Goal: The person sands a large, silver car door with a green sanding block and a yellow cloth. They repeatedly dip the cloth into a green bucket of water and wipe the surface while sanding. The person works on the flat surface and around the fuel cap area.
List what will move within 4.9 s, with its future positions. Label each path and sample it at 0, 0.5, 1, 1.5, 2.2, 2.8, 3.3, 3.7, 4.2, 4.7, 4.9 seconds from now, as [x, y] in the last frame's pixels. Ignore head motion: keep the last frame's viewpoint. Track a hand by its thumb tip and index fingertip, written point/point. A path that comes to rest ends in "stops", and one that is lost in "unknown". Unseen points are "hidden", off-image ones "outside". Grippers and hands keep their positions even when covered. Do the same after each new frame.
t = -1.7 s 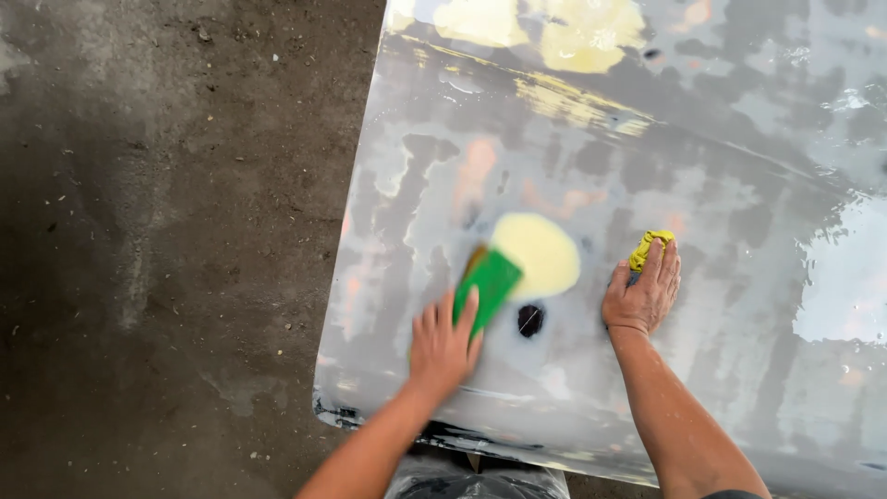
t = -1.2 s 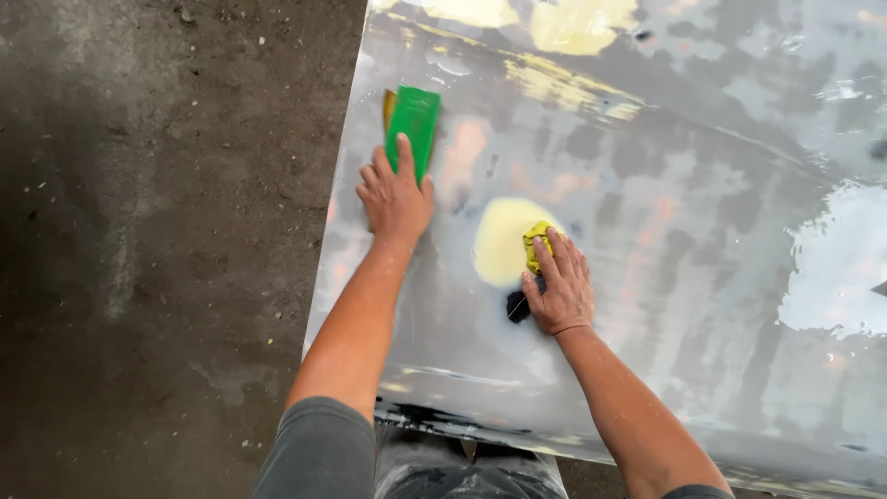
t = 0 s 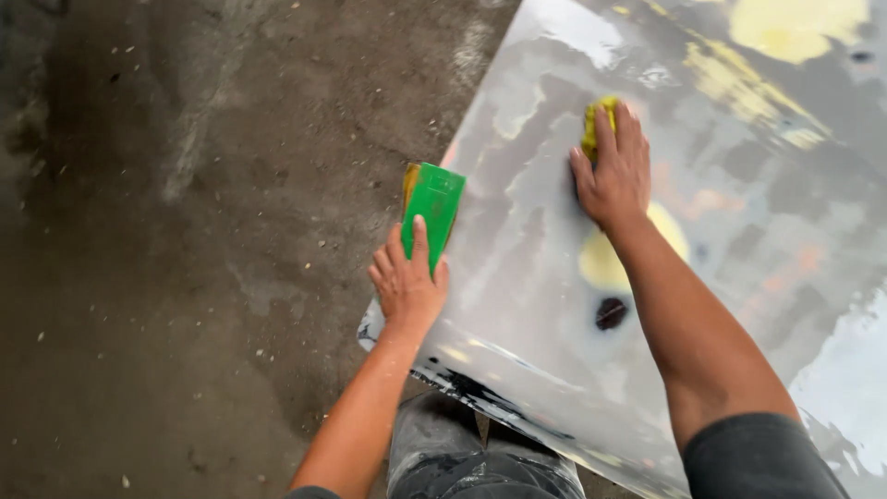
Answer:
green sanding block: [430, 222] [381, 299] [445, 215] [449, 220] [769, 258] [662, 396] [634, 467] outside outside outside outside
yellow and grey cloth: [600, 132] [439, 332] [770, 349] [540, 306] [754, 354] [863, 472] [733, 490] [689, 489] outside outside outside
left hand: [442, 260]/[415, 217] [406, 329]/[369, 296] [460, 256]/[434, 213] [463, 260]/[441, 213] [736, 300]/[768, 249] [649, 435]/[658, 392] outside/[629, 461] outside/[636, 470] outside outside outside
right hand: [575, 153]/[600, 109] [454, 368]/[429, 332] [736, 336]/[795, 353] [543, 340]/[540, 304] [735, 374]/[774, 350] [818, 473]/[878, 472] outside outside outside outside outside

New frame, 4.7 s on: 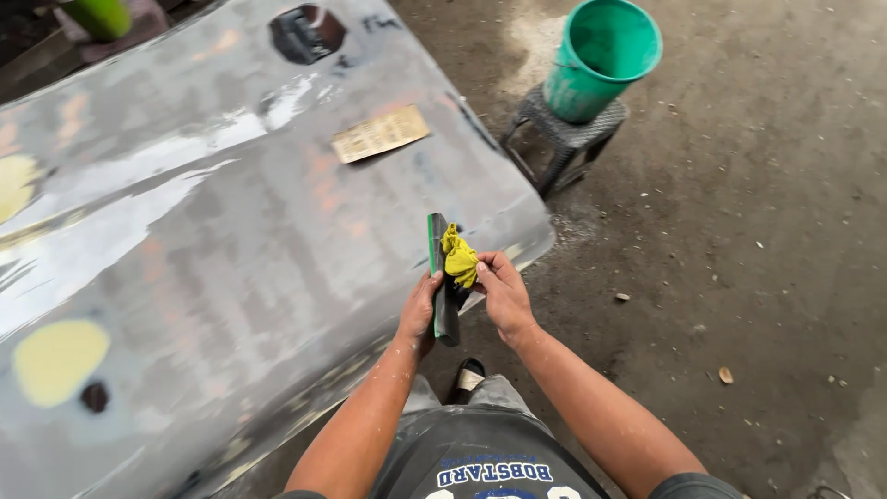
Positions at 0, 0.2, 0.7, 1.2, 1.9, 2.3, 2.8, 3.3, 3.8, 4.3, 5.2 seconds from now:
green sanding block: [442, 279] [517, 239] [610, 161] [655, 46] [656, 47] [660, 25] [643, 6] [648, 1] outside [638, 12] [621, 34]
yellow and grey cloth: [460, 259] [538, 224] [634, 139] [681, 17] [566, 137] [566, 137] [566, 137] [566, 137] [566, 137] [555, 136] [594, 82]
left hand: [436, 274]/[444, 262] [516, 232]/[526, 225] [616, 144]/[624, 147] [654, 36]/[659, 41] [657, 35]/[655, 48] [657, 17]/[653, 24] outside/[636, 6] outside outside [643, 3]/[626, 17] [623, 21]/[608, 44]
right hand: [479, 266]/[472, 263] [556, 228]/[549, 225] [656, 137]/[649, 134] [700, 17]/[694, 14] [677, 35]/[668, 38] [667, 2]/[652, 16] outside/[633, 6] outside/[626, 7] outside/[622, 1] [612, 41]/[595, 43] outside

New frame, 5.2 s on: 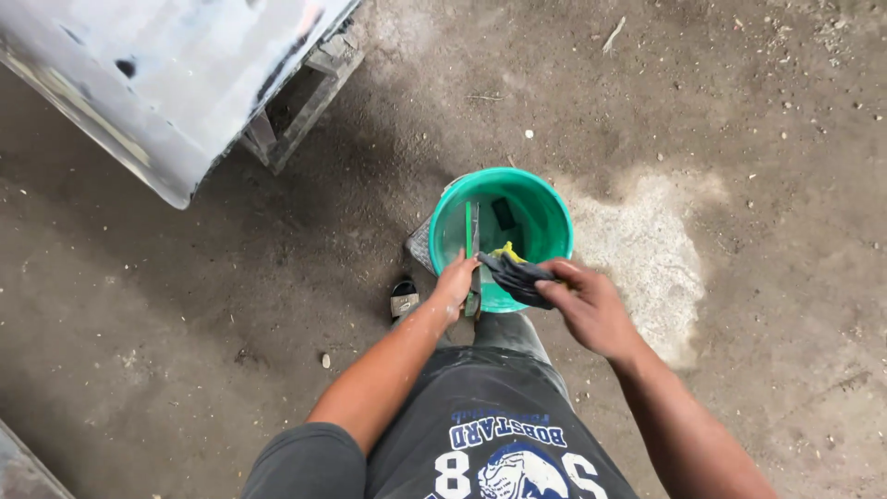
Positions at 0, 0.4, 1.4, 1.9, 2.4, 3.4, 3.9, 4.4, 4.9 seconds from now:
green sanding block: [471, 259] [499, 275] [469, 279] [492, 273] [464, 268] [457, 265] [504, 255] [463, 276] [499, 306]
yellow and grey cloth: [518, 274] [495, 257] [530, 289] [516, 256] [514, 271] [500, 263] [510, 271] [544, 249] [544, 249]
left hand: [478, 253]/[466, 246] [496, 278]/[510, 287] [472, 280]/[463, 271] [495, 271]/[490, 259] [469, 262]/[467, 255] [462, 262]/[451, 254] [491, 257]/[511, 260] [468, 271]/[467, 265] [502, 297]/[510, 285]
right hand: [540, 286]/[532, 280] [509, 252]/[511, 262] [562, 302]/[552, 290] [508, 257]/[508, 251] [517, 270]/[516, 254] [503, 267]/[505, 253] [522, 256]/[518, 249] [521, 281]/[529, 252] [513, 294]/[513, 277]

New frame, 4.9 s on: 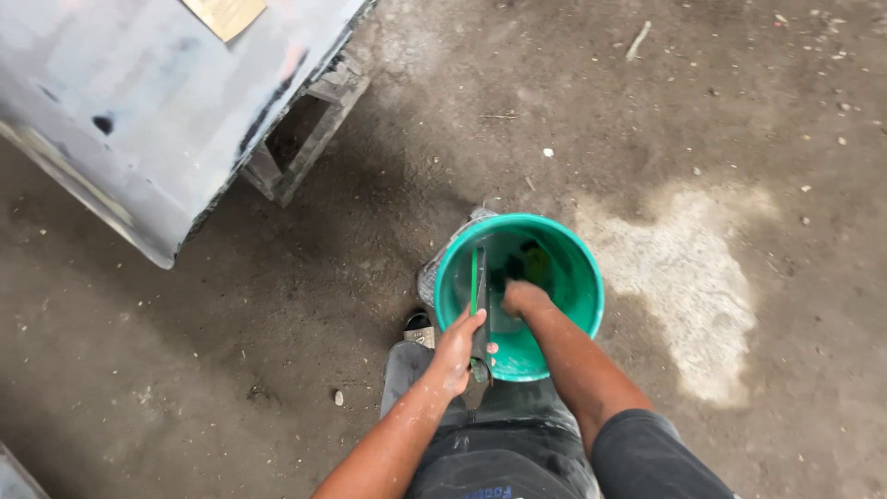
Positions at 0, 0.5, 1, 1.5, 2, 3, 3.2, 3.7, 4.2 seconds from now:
green sanding block: [478, 322] [479, 325] [505, 320] [517, 354] [518, 265] [343, 48] [329, 62] outside outside
yellow and grey cloth: [528, 265] [529, 348] [526, 419] [559, 400] [583, 250] outside outside outside outside
left hand: [480, 312]/[490, 300] [485, 327]/[482, 310] [492, 348]/[515, 333] [521, 365]/[517, 339] [532, 269]/[522, 251] [391, 59]/[343, 62] [379, 71]/[334, 73] outside outside
right hand: [503, 306]/[505, 288] [524, 337]/[527, 327] [532, 338]/[529, 314] [532, 333]/[521, 332] [529, 254]/[522, 253] outside [401, 44]/[361, 18] outside outside

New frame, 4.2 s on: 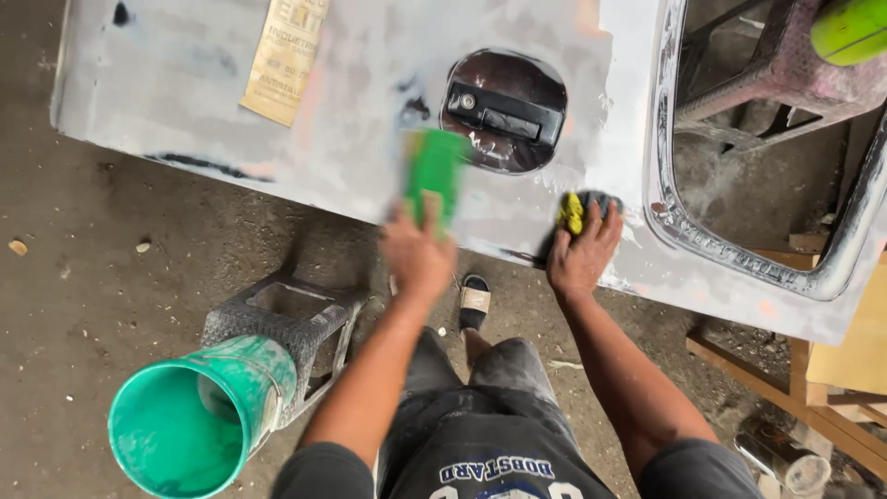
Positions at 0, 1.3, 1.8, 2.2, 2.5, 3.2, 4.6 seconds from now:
green sanding block: [432, 187] [385, 123] [428, 142] [389, 87] [455, 152] [461, 130] [317, 188]
yellow and grey cloth: [583, 215] [537, 199] [540, 199] [539, 194] [537, 194] [539, 197] [532, 208]
left hand: [450, 238]/[432, 188] [407, 172]/[383, 127] [437, 194]/[422, 145] [412, 147]/[387, 99] [433, 205]/[437, 156] [461, 187]/[454, 135] [363, 232]/[331, 197]
right hand: [564, 232]/[596, 201] [523, 216]/[542, 186] [523, 219]/[543, 186] [524, 214]/[546, 180] [522, 213]/[544, 179] [525, 217]/[547, 181] [523, 227]/[542, 191]

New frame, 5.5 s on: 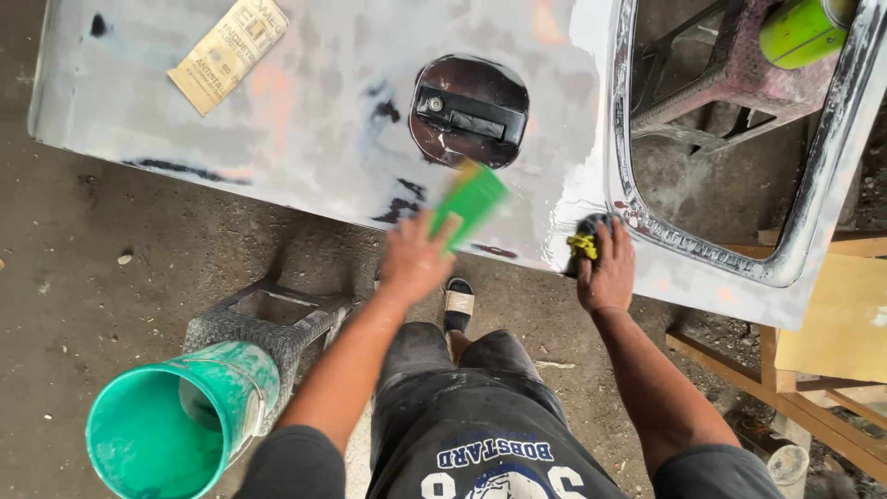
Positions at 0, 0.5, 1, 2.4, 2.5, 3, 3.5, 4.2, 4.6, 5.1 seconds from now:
green sanding block: [464, 208] [516, 248] [526, 250] [410, 195] [473, 217] [415, 209] [386, 203] [494, 220] [496, 220] [414, 183]
yellow and grey cloth: [589, 240] [597, 239] [597, 241] [610, 250] [608, 250] [610, 248] [610, 247] [572, 240] [385, 210] [308, 181]
left hand: [449, 261]/[454, 214] [486, 282]/[504, 244] [499, 286]/[506, 243] [435, 240]/[419, 199] [478, 265]/[470, 223] [437, 251]/[414, 215] [421, 249]/[401, 210] [503, 265]/[484, 220] [389, 199]/[374, 175] [347, 203]/[323, 158]
right hand: [586, 258]/[603, 223] [591, 260]/[610, 224] [591, 265]/[608, 227] [606, 272]/[622, 235] [604, 271]/[621, 234] [606, 271]/[624, 234] [606, 269]/[623, 233] [572, 236]/[585, 220] [426, 243]/[453, 190] [399, 211]/[413, 168]

